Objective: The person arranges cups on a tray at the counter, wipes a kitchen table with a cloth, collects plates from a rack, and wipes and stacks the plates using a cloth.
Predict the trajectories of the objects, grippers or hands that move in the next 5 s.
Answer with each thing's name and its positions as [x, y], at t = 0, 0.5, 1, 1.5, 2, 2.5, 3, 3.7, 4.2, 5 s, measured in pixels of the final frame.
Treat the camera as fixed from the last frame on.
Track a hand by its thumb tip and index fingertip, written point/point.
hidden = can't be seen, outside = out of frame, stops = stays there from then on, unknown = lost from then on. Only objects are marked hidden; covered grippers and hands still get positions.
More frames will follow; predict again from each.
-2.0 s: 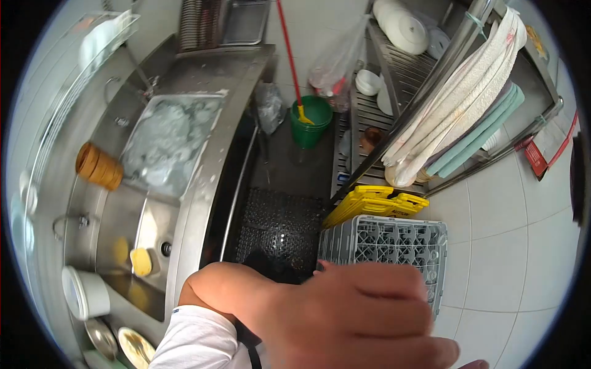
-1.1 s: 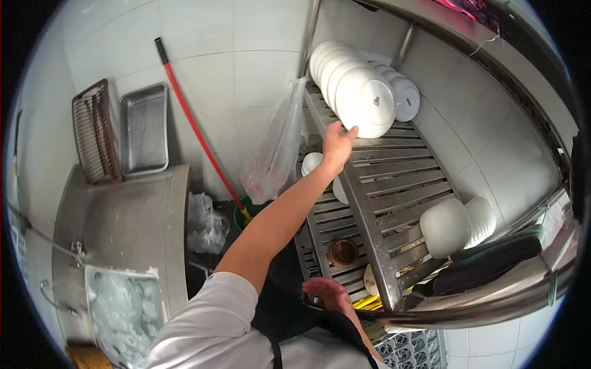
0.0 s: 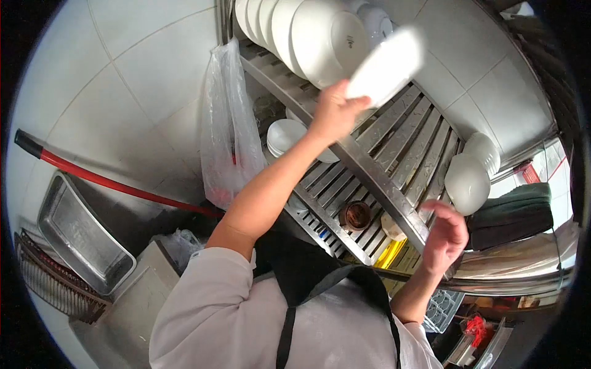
white round plate: [386, 68] [408, 146] [407, 145] [403, 146] [405, 135] [401, 123] [406, 139] [401, 137] [412, 147] hidden
white round plate: [328, 42] [328, 42] [328, 42] [328, 42] [328, 42] [328, 42] [328, 42] [337, 41] [422, 86] [404, 137]
white round plate: [286, 31] [286, 31] [286, 31] [286, 31] [286, 31] [286, 31] [286, 31] [286, 31] [286, 31] [319, 31]
left hand: [369, 98]/[368, 88] [382, 176]/[386, 179] [299, 82]/[297, 80] [389, 214]/[388, 204] [378, 153]/[382, 145] [363, 111]/[342, 85] [385, 156]/[374, 108] [331, 60]/[324, 52] [379, 109]/[389, 106] [311, 44]/[310, 40]
right hand: [440, 250]/[434, 210] [416, 195]/[417, 188] [404, 193]/[405, 184] [404, 193]/[403, 184] [425, 178]/[426, 170] [422, 163]/[423, 156] [412, 192]/[410, 184] [385, 182]/[388, 176] [425, 178]/[467, 163] [399, 192]/[407, 183]

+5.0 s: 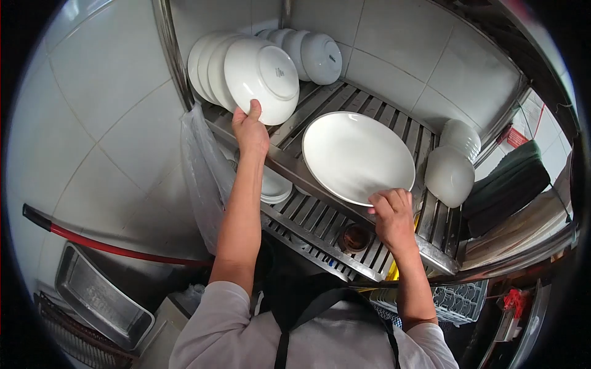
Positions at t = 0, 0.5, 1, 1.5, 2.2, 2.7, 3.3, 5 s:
white round plate: [358, 159] [340, 192] [340, 192] hidden hidden hidden hidden hidden
white round plate: [261, 81] [372, 150] [363, 162] [355, 152] hidden hidden hidden hidden
white round plate: [219, 74] [219, 74] [248, 77] [269, 70] [360, 154] [359, 150] [359, 150] hidden
white round plate: [204, 69] [204, 69] [204, 69] [204, 69] [204, 69] [236, 72] [326, 118] hidden
white round plate: [193, 65] [193, 65] [193, 65] [193, 65] [193, 65] [193, 65] [193, 65] [364, 149]
left hand: [255, 97]/[255, 93] [340, 182]/[347, 177] [240, 96]/[236, 96] [257, 106]/[251, 100] [336, 186]/[339, 170] [227, 84]/[220, 87] [293, 143]/[291, 143] [330, 175]/[330, 170]
right hand: [369, 210]/[373, 201] [396, 198]/[395, 189] [384, 207]/[384, 205] [353, 213]/[372, 189] [382, 204]/[386, 198] [365, 208]/[377, 191] [379, 191]/[405, 162] [389, 198]/[394, 190]

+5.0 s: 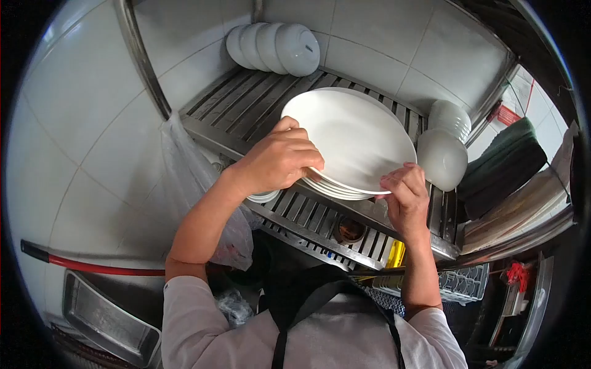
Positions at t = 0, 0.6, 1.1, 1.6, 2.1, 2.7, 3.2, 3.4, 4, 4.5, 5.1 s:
white round plate: [349, 141] [340, 125] [354, 123] [368, 122] [356, 133] [341, 127] [426, 200] [476, 265] [495, 352] outside [520, 344]
left hand: [314, 174]/[314, 169] [285, 114]/[289, 104] unknown
right hand: [380, 192]/[384, 183] [356, 187]/[374, 168] unknown

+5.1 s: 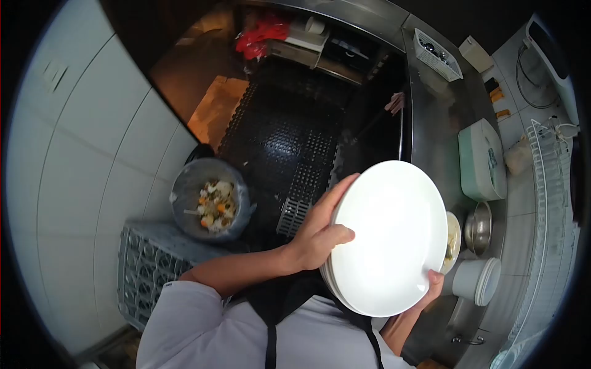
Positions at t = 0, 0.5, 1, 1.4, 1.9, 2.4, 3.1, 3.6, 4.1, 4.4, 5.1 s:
white round plate: [389, 238] [382, 57] [360, 12] [359, 7] [362, 2] [362, 2] [362, 2] [362, 2] outside outside outside
white cloth: hidden outside outside outside outside outside outside outside [405, 14] outside outside
left hand: [349, 234]/[356, 178] [358, 40]/[350, 34] [343, 0]/outside outside outside [360, 8]/[360, 6] [357, 5]/outside [356, 9]/outside [360, 2]/[363, 0] outside outside
right hand: [431, 274]/[423, 252] [416, 68]/[408, 65] [382, 17]/[380, 19] [377, 15]/[379, 18] outside outside outside outside [413, 11]/[409, 11] outside outside

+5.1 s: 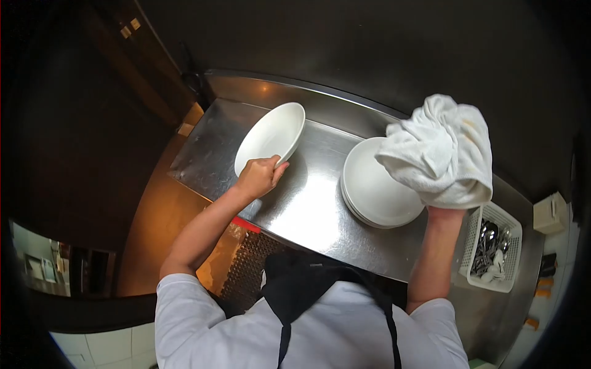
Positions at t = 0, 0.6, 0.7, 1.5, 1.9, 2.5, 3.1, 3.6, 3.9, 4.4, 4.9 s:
white round plate: [377, 184] [377, 184] [377, 184] [377, 184] [377, 184] [391, 182] [418, 148] [268, 138] [266, 143] stops
white cloth: [438, 153] [440, 187] [411, 173] [377, 199] [359, 162] [467, 240] [350, 162] [416, 179] [412, 189] [424, 208] [343, 170]
left hand: [286, 166]/[277, 166] [316, 192]/[314, 175] [358, 223]/[362, 204] [372, 224]/[364, 186] [371, 220]/[343, 167] [372, 219]/[384, 204] [404, 212]/[416, 198] [280, 169]/[279, 162] [277, 176]/[274, 171] [283, 176]/[279, 157] [367, 223]/[368, 210]
right hand: [471, 151]/[453, 128] [442, 185]/[441, 174] [398, 185]/[401, 174] [387, 187]/[386, 186] [355, 183]/[366, 174] [479, 261]/[478, 239] [424, 158]/[405, 145] [453, 177]/[440, 151] [451, 191]/[435, 166] [452, 206]/[437, 188] [352, 183]/[356, 153]

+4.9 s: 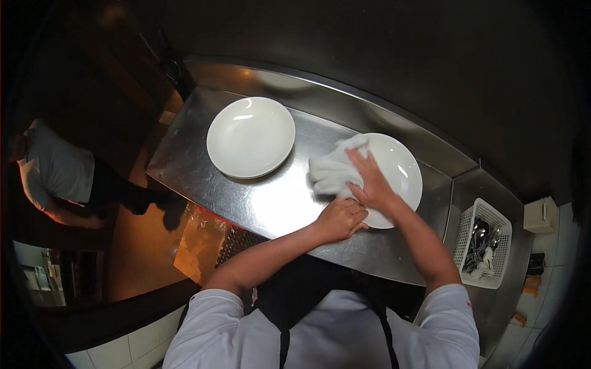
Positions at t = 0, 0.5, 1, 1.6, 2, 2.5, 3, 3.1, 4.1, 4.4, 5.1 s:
white round plate: [386, 178] [386, 178] [386, 178] [380, 191] [432, 216] [388, 189] [254, 137] [248, 140] stops
white cloth: [337, 169] [376, 197] [355, 163] [452, 217] [440, 212] [315, 194] [408, 196] [404, 200] [404, 212] [405, 210] [404, 215]
left hand: [362, 227]/[363, 214] [361, 226]/[363, 205] [364, 223]/[333, 170] [365, 232]/[368, 214] [411, 235]/[405, 228] [373, 240]/[387, 229] [272, 175]/[265, 167] [266, 175]/[259, 169] [275, 185]/[273, 163] [355, 239]/[360, 220] [361, 227]/[360, 219]
right hand: [347, 185]/[352, 152] [372, 207]/[381, 205] [349, 187]/[358, 169] [471, 238]/[471, 225] [418, 227]/[422, 212] [400, 190]/[378, 177] [431, 199]/[414, 179] [433, 200]/[416, 180] [428, 205]/[413, 189] [432, 210]/[416, 192] [431, 212]/[416, 193]

